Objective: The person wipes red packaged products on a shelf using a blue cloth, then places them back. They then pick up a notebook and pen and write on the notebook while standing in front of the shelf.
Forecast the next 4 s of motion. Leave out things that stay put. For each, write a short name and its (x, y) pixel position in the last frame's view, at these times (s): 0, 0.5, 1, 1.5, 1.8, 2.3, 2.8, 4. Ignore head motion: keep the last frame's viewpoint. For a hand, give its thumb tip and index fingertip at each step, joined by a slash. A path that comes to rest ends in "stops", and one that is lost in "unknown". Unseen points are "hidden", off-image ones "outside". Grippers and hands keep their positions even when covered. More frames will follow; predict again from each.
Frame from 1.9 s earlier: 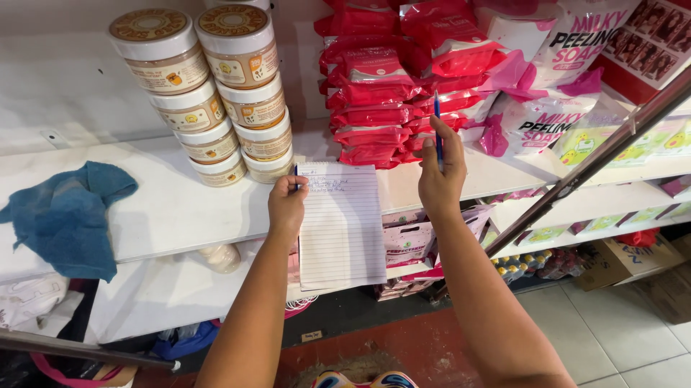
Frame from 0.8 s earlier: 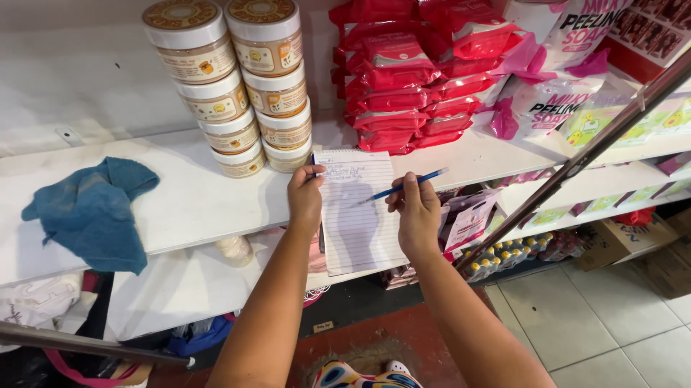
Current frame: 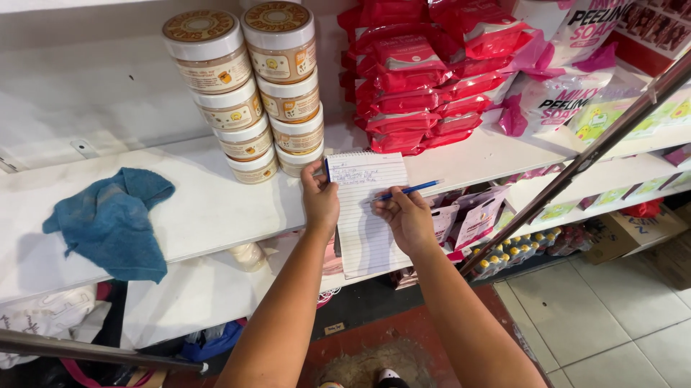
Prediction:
blue ballpoint pen: (408, 190) (430, 173) (431, 164) (430, 155) (435, 147) (450, 120) (426, 154) (392, 168)
left hand: (334, 183)/(320, 163) (330, 183)/(331, 174) (330, 182)/(325, 171) (334, 183)/(326, 170) (333, 182)/(324, 170) (337, 182)/(336, 173) (334, 185)/(334, 173) (333, 190)/(326, 178)
right hand: (396, 189)/(394, 190) (425, 166)/(421, 156) (424, 161)/(420, 148) (423, 153)/(420, 136) (427, 145)/(427, 125) (441, 124)/(442, 95) (408, 154)/(407, 147) (382, 166)/(373, 172)

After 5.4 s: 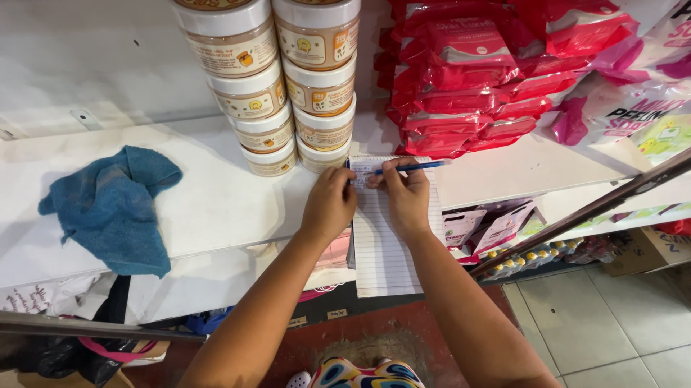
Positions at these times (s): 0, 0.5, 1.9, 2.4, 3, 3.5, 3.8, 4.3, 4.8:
blue ballpoint pen: (410, 167) (413, 167) (422, 166) (430, 166) (409, 162) (420, 162) (405, 167) (399, 179) (391, 182)
left hand: (353, 187)/(352, 177) (362, 207)/(355, 176) (361, 202)/(357, 179) (362, 200)/(358, 177) (360, 202)/(357, 176) (357, 206)/(357, 174) (358, 208)/(359, 177) (358, 211)/(357, 188) (346, 201)/(356, 180)
right hand: (390, 163)/(387, 168) (381, 169)/(387, 170) (393, 166)/(397, 168) (405, 160)/(402, 165) (408, 159)/(399, 186) (414, 158)/(396, 165) (373, 172)/(382, 173) (366, 186)/(377, 186) (358, 188)/(368, 189)

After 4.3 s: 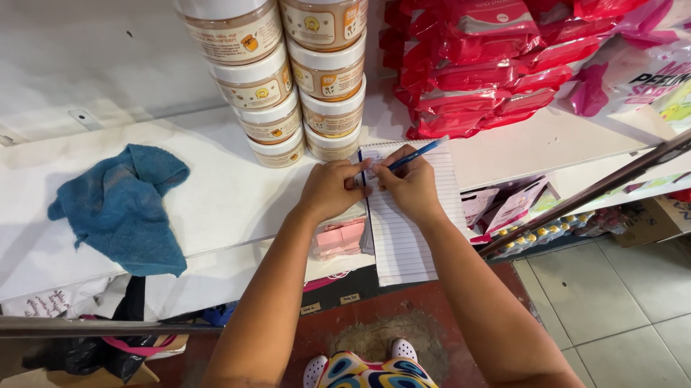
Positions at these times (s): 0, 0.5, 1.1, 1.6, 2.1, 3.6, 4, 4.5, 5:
left hand: (369, 193)/(367, 169) (357, 183)/(366, 161) (359, 177)/(368, 162) (362, 173)/(367, 162) stops

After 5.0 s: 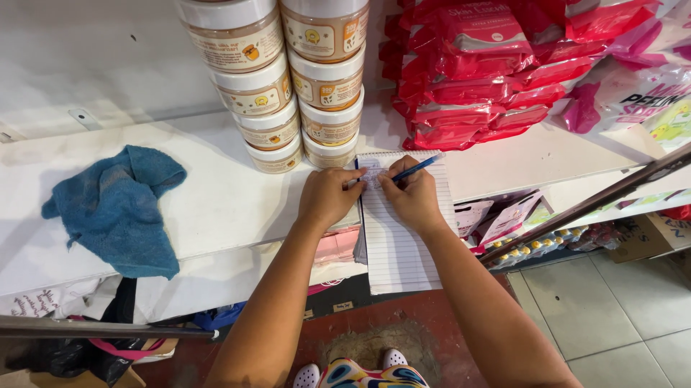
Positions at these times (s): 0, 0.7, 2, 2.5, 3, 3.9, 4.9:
blue ballpoint pen: (413, 169) (415, 168) (425, 166) (427, 166) (425, 165) (432, 168) (431, 165)
right hand: (380, 178)/(390, 178) (382, 176)/(392, 177) (389, 175)/(399, 175) (390, 175)/(401, 174) (392, 175)/(402, 175) (396, 176)/(406, 176) (397, 176)/(407, 177)

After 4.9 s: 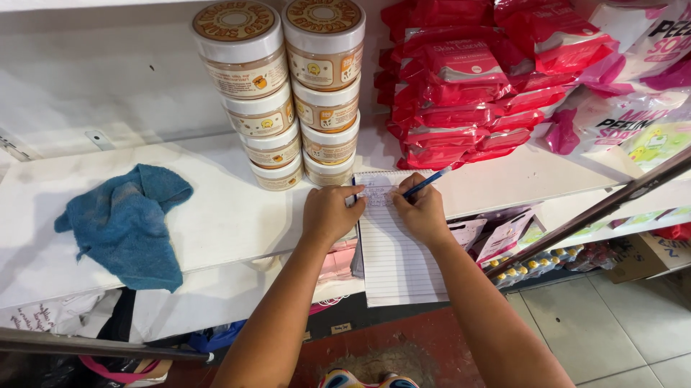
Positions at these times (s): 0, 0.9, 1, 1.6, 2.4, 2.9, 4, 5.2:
blue ballpoint pen: (423, 183) (428, 186) (427, 187) (445, 181) (427, 193) (433, 190) (433, 188) (445, 182)
left hand: (365, 199)/(364, 192) (370, 208)/(372, 194) (376, 214)/(373, 193) (380, 220)/(375, 192) stops
right hand: (392, 194)/(401, 194) (394, 196)/(403, 195) (394, 197)/(403, 196) (409, 187)/(418, 189) (398, 198)/(407, 197) (401, 196)/(410, 195) (404, 194)/(412, 194) (407, 186)/(419, 186)

